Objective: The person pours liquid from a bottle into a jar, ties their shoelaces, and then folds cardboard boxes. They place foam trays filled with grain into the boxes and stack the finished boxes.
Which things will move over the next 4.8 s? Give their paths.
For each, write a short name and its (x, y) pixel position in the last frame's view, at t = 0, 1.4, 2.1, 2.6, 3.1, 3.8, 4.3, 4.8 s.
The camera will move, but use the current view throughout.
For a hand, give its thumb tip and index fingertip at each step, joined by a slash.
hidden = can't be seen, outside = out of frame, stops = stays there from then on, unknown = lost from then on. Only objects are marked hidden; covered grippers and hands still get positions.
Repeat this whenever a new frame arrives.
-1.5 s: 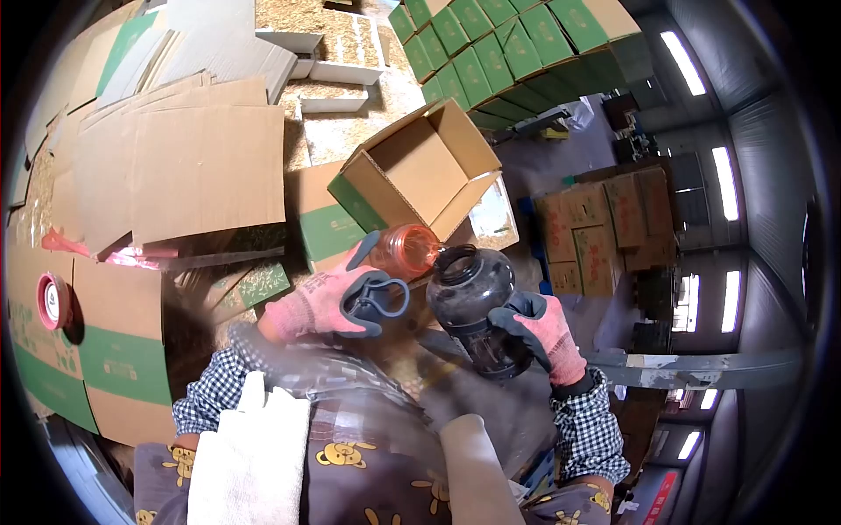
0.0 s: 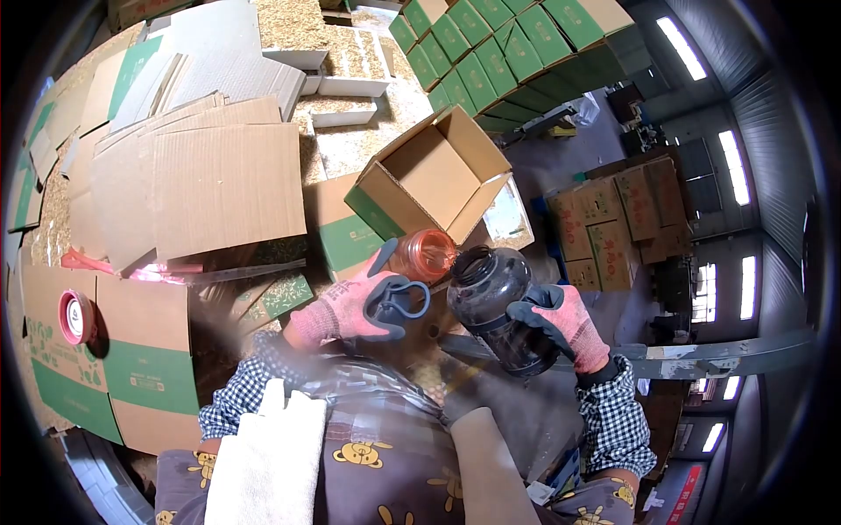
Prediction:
large black bottle: (501, 310) (504, 311) (533, 358) (525, 344) (526, 350) (455, 382) (348, 472) (296, 508)
black lid with loop handle: (398, 301) (399, 301) (524, 308) (545, 321) (519, 344) (411, 409) (334, 500) outside
left hand: (390, 335)/(404, 284) (393, 336)/(405, 283) (525, 336)/(500, 295) (539, 339)/(543, 287) (521, 359)/(520, 319) (424, 425)/(398, 383) (350, 515)/(324, 482) outside/(270, 517)
right hand: (524, 307)/(529, 308) (524, 303)/(529, 301) (514, 367)/(506, 345) (508, 364)/(503, 345) (508, 372)/(507, 343) (449, 413)/(442, 380) (391, 456)/(362, 439) (345, 480)/(309, 466)

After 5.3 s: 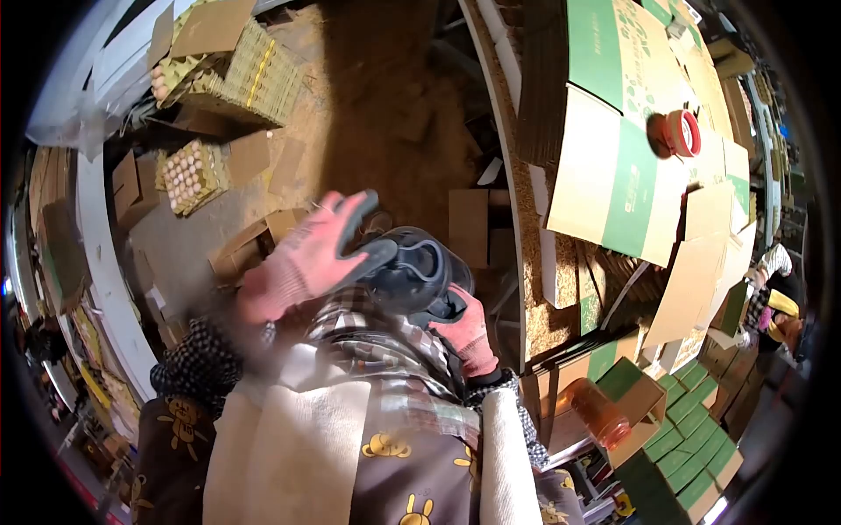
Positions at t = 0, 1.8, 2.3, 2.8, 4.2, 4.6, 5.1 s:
large black bottle: (423, 276) (535, 166) (522, 173) stops
black lid with loop handle: (409, 260) (553, 165) hidden hidden hidden hidden hidden
orange translucent jar: (594, 412) (594, 412) (594, 412) (594, 412) (596, 410) (600, 416) (588, 389)
pink jar lid: (678, 133) (678, 133) (678, 133) (678, 133) (624, 441) (627, 442) (630, 424)
left hand: (380, 269)/(382, 210) (408, 225)/(407, 210) (406, 249)/(402, 245) (412, 182)/(411, 165) (607, 450)/(638, 431) (610, 451)/(638, 431) (617, 424)/(663, 412)
right hand: (422, 326)/(439, 291) (520, 176)/(527, 173) (485, 187)/(481, 184) (403, 253)/(409, 234) (588, 401)/(597, 428) (597, 408)/(612, 425) (562, 403)/(613, 381)

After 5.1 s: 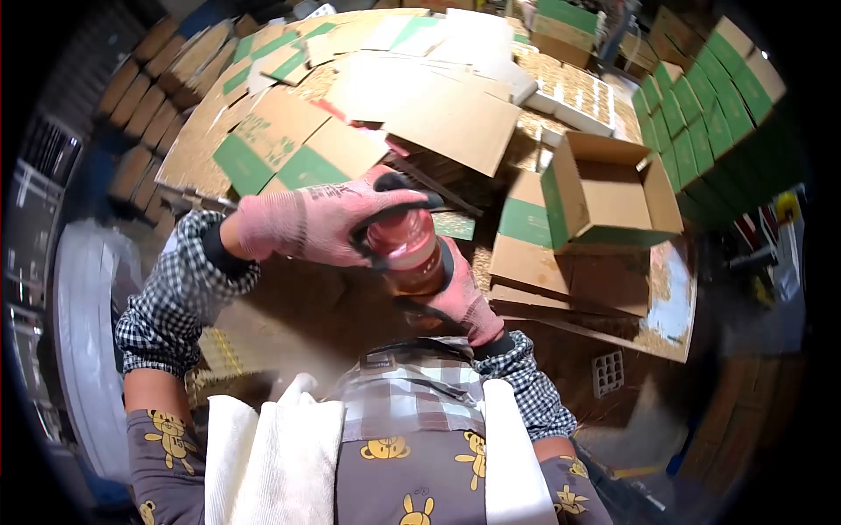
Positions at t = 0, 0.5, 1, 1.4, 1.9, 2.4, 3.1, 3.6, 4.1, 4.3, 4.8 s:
orange translucent jar: (415, 266) (307, 311) (339, 279) (342, 288) (315, 331) (301, 344) (332, 280) (345, 256) (363, 240) stops
pink jar lid: (401, 236) (324, 263) (312, 253) (288, 280) (295, 326) (288, 340) (327, 326) (355, 237) (371, 229) (371, 246) (371, 246)
left hand: (363, 259)/(411, 188) (272, 214)/(343, 181) (263, 235)/(273, 194) (249, 266)/(287, 250) (290, 344)/(278, 307) (283, 357)/(275, 328) (323, 340)/(318, 325) (349, 327)/(345, 326) (404, 374)/(403, 376) (399, 376)/(399, 376) (397, 376)/(401, 384)
right hand: (401, 300)/(422, 236) (333, 351)/(313, 262) (349, 311)/(353, 243) (342, 313)/(344, 247) (320, 352)/(313, 309) (309, 359)/(298, 334) (324, 342)/(323, 324) (349, 247)/(353, 241) (370, 243)/(372, 238) (370, 253)/(373, 254) (435, 357)/(440, 357)

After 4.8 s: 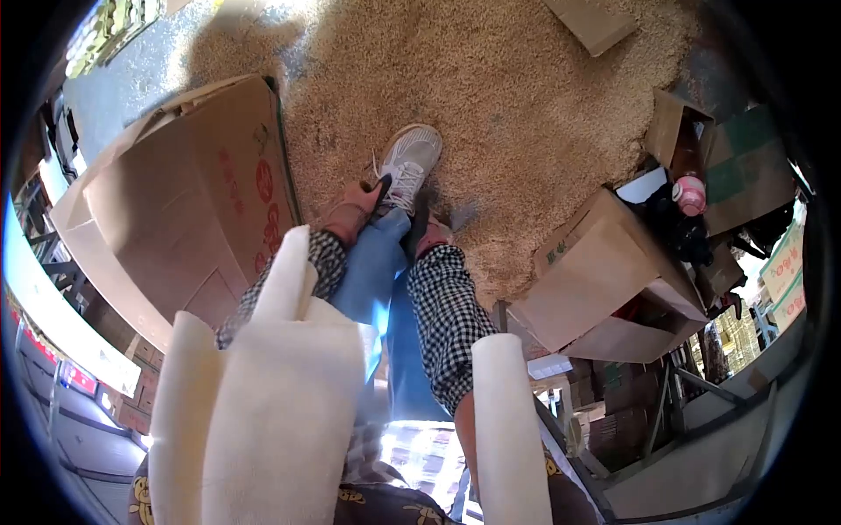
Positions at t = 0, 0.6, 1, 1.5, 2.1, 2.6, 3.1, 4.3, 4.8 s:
left hand: (377, 189)/(361, 194) (382, 177)/(384, 165) (368, 189)/(374, 174) (397, 188)/(406, 174) (393, 178)/(400, 167) (404, 171)/(402, 150) (392, 177)/(395, 166) (400, 185)/(404, 169) (343, 364)/(342, 340)
right hand: (427, 213)/(429, 218) (393, 186)/(400, 175) (407, 187)/(412, 188) (404, 193)/(424, 178) (426, 179)/(432, 174) (414, 181)/(421, 164) (411, 184)/(420, 169) (416, 153)/(413, 170) (387, 324)/(375, 301)

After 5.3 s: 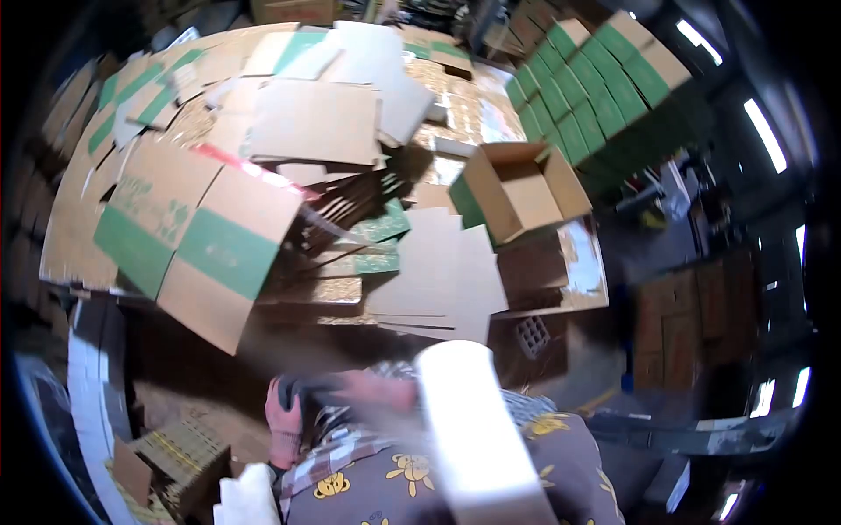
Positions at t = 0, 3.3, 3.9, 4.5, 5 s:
green and brown cardboard box: hidden (605, 194) (541, 219) (594, 174) (572, 182)
left hand: (297, 393)/(287, 375) (607, 106)/(602, 87) (502, 276)/(477, 242) (535, 170)/(536, 151) (506, 203)/(473, 179)
right hand: (322, 399)/(311, 386) (650, 181)/(652, 172) (579, 263)/(586, 244) (600, 178)/(597, 161) (562, 230)/(565, 187)

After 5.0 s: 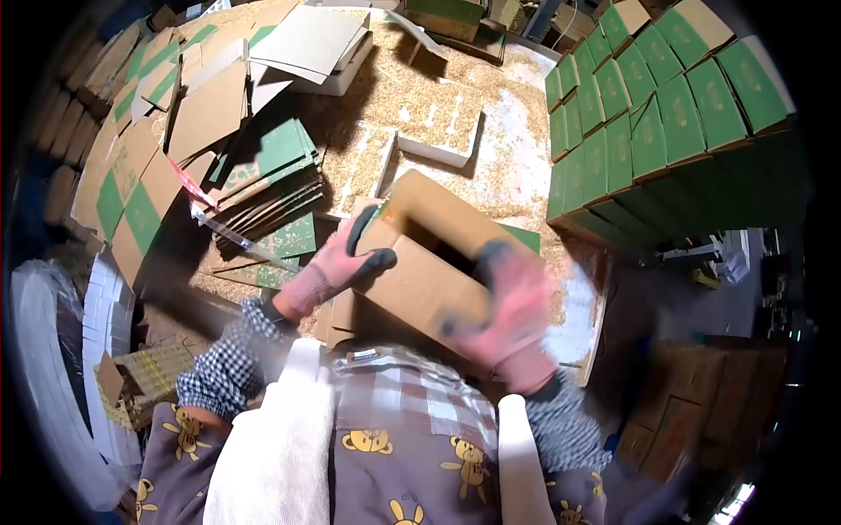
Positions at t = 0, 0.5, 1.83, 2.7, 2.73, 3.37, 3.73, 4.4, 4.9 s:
green and brown cardboard box: (427, 269) (440, 249) (425, 268) (358, 319) (352, 321) (426, 273) (515, 304) (437, 271) (419, 275)
foam tray filled with grain: (439, 123) (439, 123) (476, 140) (432, 243) (424, 248) (432, 272) hidden hidden hidden
brown cardboard sheet: (208, 112) (208, 112) (208, 112) (208, 112) (208, 112) (199, 105) (441, 260) hidden hidden
left hand: (384, 258)/(369, 213) (455, 344)/(490, 344) (353, 246)/(333, 210) (363, 201)/(371, 196) (366, 203)/(372, 199) (212, 134)/(209, 111) (462, 330)/(481, 306) (368, 250)/(361, 232) (353, 284)/(365, 277)
right hand: (452, 317)/(485, 254) (527, 294)/(527, 255) (522, 126)/(528, 110) (498, 284)/(510, 254) (485, 280)/(504, 254) (478, 291)/(496, 274) (528, 289)/(539, 260) (473, 274)/(494, 255) (515, 314)/(520, 302)

